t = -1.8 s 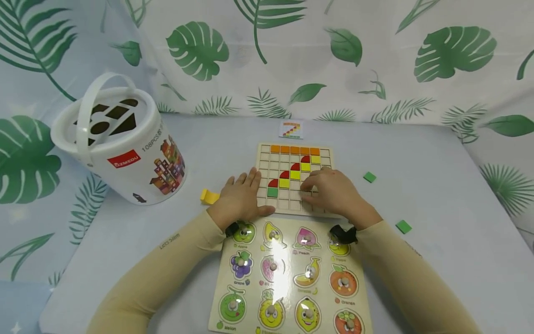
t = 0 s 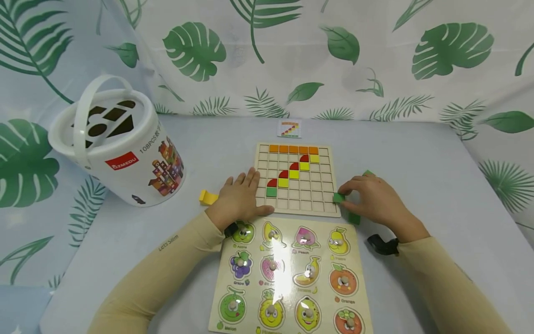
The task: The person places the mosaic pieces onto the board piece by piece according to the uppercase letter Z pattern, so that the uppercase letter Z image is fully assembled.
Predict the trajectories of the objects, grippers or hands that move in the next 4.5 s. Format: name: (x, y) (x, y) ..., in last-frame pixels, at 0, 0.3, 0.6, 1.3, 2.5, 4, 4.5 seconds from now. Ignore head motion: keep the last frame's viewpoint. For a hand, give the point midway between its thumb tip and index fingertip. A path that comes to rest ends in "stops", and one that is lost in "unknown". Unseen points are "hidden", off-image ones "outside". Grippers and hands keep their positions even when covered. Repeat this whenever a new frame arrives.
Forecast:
green square mosaic tile: (338, 198) (319, 195) (297, 193) (282, 191) stops
green square mosaic tile: (354, 218) (354, 218) hidden hidden (354, 214) (314, 197) (294, 193)
right hand: (349, 200) (328, 196) (307, 194) (291, 192) (349, 212) (322, 198) (301, 194)

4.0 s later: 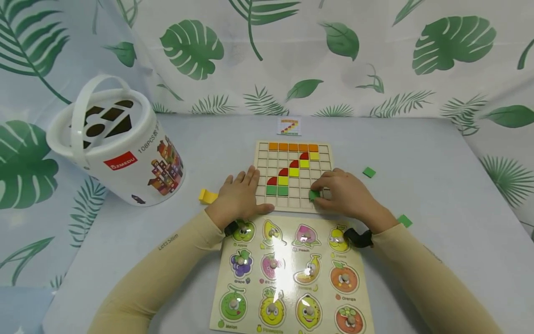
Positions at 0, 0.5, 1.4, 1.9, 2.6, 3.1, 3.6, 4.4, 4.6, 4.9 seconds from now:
green square mosaic tile: (314, 195) (294, 192) stops
green square mosaic tile: (369, 172) (369, 172) (369, 172) (369, 172) (366, 173) (372, 173) (367, 175) (311, 191) (307, 191) (306, 191)
right hand: (322, 196) (301, 192) (304, 191) (326, 183) (361, 176) (376, 176) (373, 177) (317, 190) (313, 191) (313, 191)

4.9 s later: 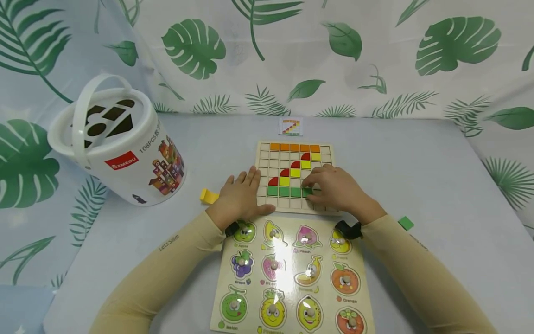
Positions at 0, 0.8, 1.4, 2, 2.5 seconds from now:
green square mosaic tile: (406, 223) (406, 223) (406, 223) (411, 224) (380, 215)
right hand: (314, 192) (358, 204) (393, 220) (415, 229) (390, 218)

